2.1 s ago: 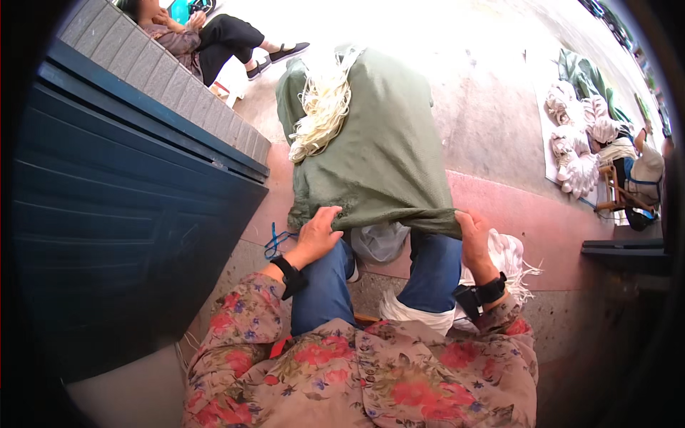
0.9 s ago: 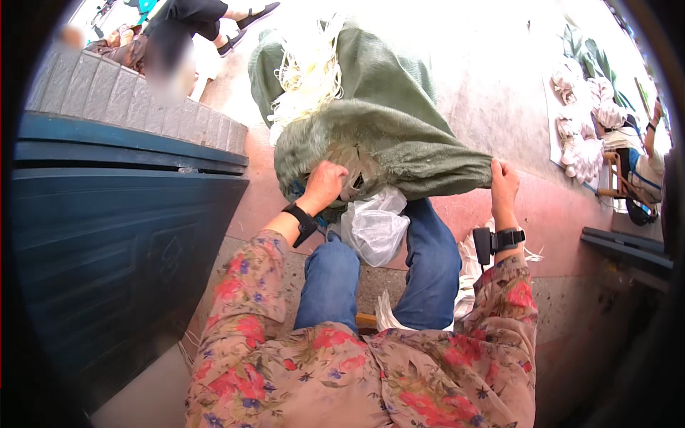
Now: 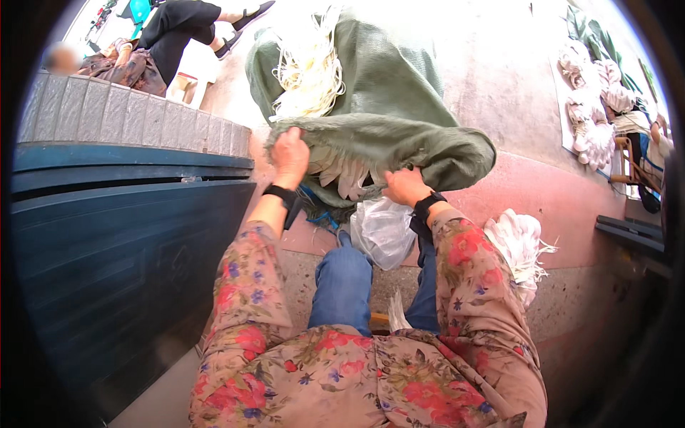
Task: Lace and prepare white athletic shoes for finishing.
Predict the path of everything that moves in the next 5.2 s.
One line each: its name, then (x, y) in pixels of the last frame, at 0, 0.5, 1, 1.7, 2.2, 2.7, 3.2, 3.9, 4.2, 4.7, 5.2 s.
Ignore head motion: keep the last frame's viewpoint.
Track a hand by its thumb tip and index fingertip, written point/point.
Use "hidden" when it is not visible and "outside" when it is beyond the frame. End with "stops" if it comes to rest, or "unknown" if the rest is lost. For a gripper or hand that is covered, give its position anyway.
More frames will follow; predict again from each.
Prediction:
green woven sack: (375, 107) (381, 101) (381, 100) (360, 115) (314, 140) (270, 236) (227, 253) (288, 358) (288, 358) (314, 266) (353, 199)
bundle of white-pink shoe uppers: (342, 171) (327, 169) (344, 183) (316, 402) (320, 384) (481, 298) (483, 296) (485, 338) (497, 404) (534, 329) (479, 376)
left hand: (303, 141)/(307, 139) (365, 181)/(354, 185) (327, 176)/(325, 180) (236, 209)/(252, 211) (328, 197)/(351, 198) (201, 272)/(221, 203) (221, 239)/(212, 225) (276, 271)/(279, 241) (425, 360)/(436, 308) (400, 299)/(416, 277) (105, 165)/(109, 135)
right hand: (393, 192)/(388, 181) (392, 204)/(392, 204) (412, 197)/(403, 195) (430, 187)/(430, 181) (368, 237)/(380, 201) unknown

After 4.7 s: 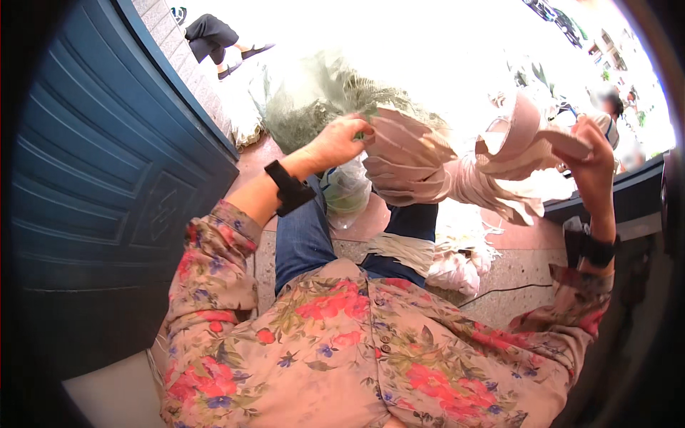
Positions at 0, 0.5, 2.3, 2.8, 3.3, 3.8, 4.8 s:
bundle of white-pink shoe uppers: (466, 166) (452, 221) (445, 218) (443, 197) (447, 159) (346, 129) (332, 139)
grey tie cord: hidden (463, 209) (446, 206) (440, 160) (433, 121) (379, 117) (295, 116)
left hand: (364, 147)/(372, 135) (194, 57)/(195, 50) (428, 171)/(434, 169) (481, 211)/(489, 202) (444, 115)/(427, 108) (329, 27)/(320, 50) (281, 85)/(287, 95)
right hand: (558, 148)/(576, 149) (542, 232)/(560, 235) (529, 241)/(549, 228) (524, 204)/(538, 195) (526, 100)/(547, 72) (453, 189)/(461, 171) (408, 264)/(425, 234)

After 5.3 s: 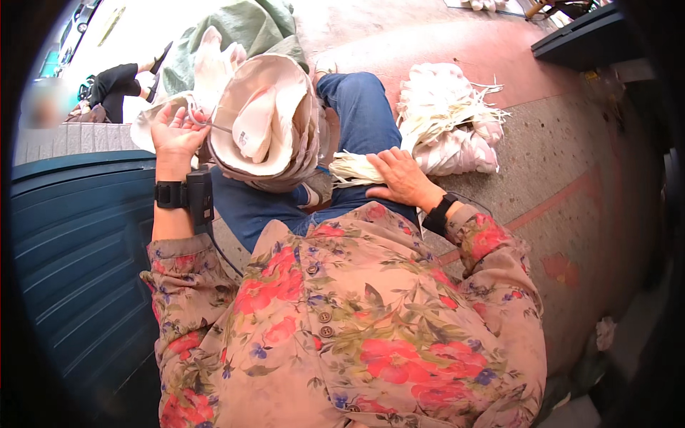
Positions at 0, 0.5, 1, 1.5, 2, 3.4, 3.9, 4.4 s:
bundle of white-pink shoe uppers: (252, 116) (237, 110) (242, 101) (258, 116) (243, 123) (226, 130) (191, 141) (224, 142)
bunch of white shoelaces: (364, 169) (394, 161) stops
grey tie cord: (203, 120) (186, 128) (189, 106) (235, 132) (255, 139) (234, 133) (260, 84) (232, 121)
left hand: (172, 106)/(185, 108) (152, 113)/(162, 115) (149, 93)/(163, 94) (217, 118)/(223, 119) (250, 145)/(251, 132) (208, 139)/(209, 149) (211, 138)/(219, 140) (227, 110)/(236, 124)
right hand: (376, 180)/(374, 160) (331, 178)/(331, 173) (403, 108)/(399, 92) (325, 110)/(337, 90) (272, 139)/(268, 124) (260, 121)/(263, 131) outside (289, 40)/(275, 49)

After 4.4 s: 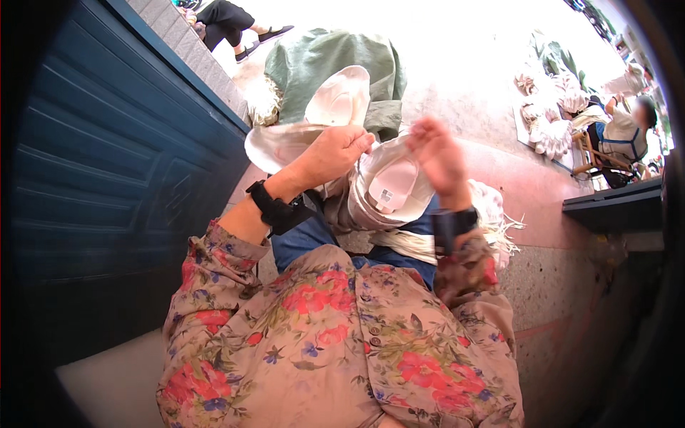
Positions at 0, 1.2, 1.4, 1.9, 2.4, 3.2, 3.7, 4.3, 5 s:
bundle of white-pink shoe uppers: (348, 160) (356, 139) (343, 148) (355, 165) (348, 148) (338, 148) (334, 147) (339, 152) (323, 149)
grey tie cord: (366, 150) (371, 150) (374, 144) (383, 123) (384, 157) (338, 162) (311, 168) (314, 164) (281, 152)
left hand: (372, 140)/(365, 154) (322, 152)/(317, 169) (316, 133)/(314, 148) (396, 94)/(404, 96) (368, 141)/(345, 166) (316, 153)/(322, 156) (307, 184)/(303, 175) (308, 165)/(309, 174) (281, 154)/(293, 149)
right hand: (439, 123)/(426, 122) (433, 138)/(417, 141) (401, 132)/(396, 139) (359, 156)/(350, 165) (388, 165)/(387, 152) (334, 155)/(332, 143) (305, 145)/(305, 172) (319, 170)/(308, 178) (290, 158)/(289, 174)

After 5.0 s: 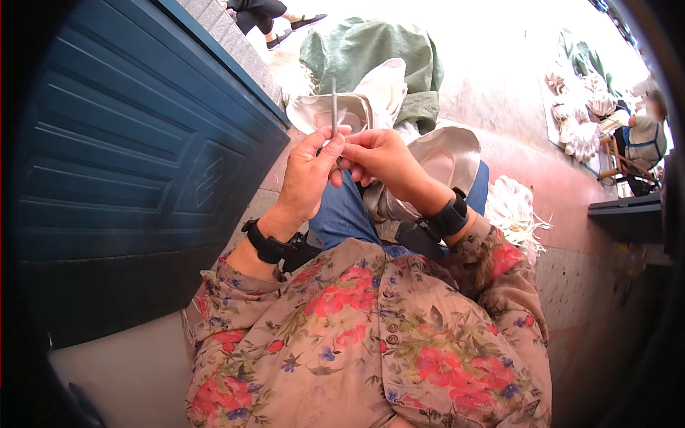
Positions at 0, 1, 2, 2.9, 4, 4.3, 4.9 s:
bundle of white-pink shoe uppers: (380, 134) (383, 134) (387, 143) (387, 143) (416, 146) (421, 134) (430, 141)
grey tie cord: (336, 134) (359, 158) (366, 174) (404, 174) (413, 140) (405, 121) (406, 125)
left hand: (337, 136)/(348, 131) (351, 157)/(327, 124) (342, 167)/(333, 133) (325, 109)/(309, 102) (345, 141)/(340, 142) (333, 68)/(334, 70) (384, 107)/(383, 109)
right hand: (346, 140)/(343, 156) (365, 155)/(360, 147) (377, 172)/(387, 176) (433, 237)/(432, 216) (473, 174)/(471, 166) (473, 156)/(470, 150) (475, 161)/(473, 150)

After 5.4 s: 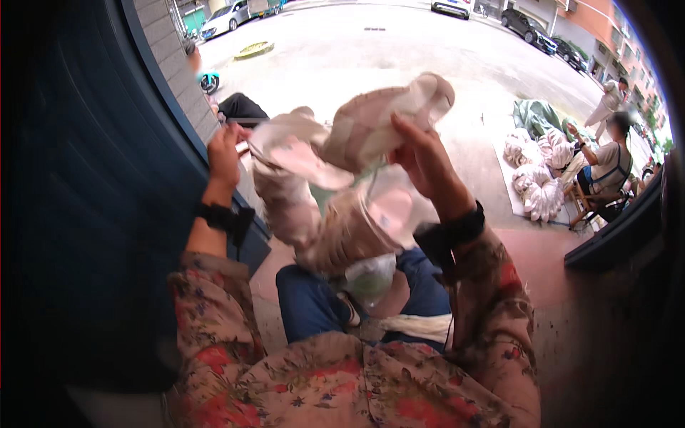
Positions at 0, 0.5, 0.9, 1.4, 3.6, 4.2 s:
bundle of white-pink shoe uppers: (342, 182) (318, 234) (368, 256) (372, 257) (369, 260) (361, 254)
grey tie cord: (257, 150) (290, 220) (330, 284) (340, 283) hidden hidden
left hand: (233, 126)/(243, 134) (250, 223)/(256, 229) (323, 303)/(315, 312) (343, 288)/(340, 292) (351, 270)/(340, 276) (337, 269)/(332, 271)
right hand: (394, 121)/(383, 128) (376, 208)/(369, 210) (394, 246)/(382, 244) (399, 246)/(387, 245) (399, 258)/(384, 255) (372, 277)/(372, 260)

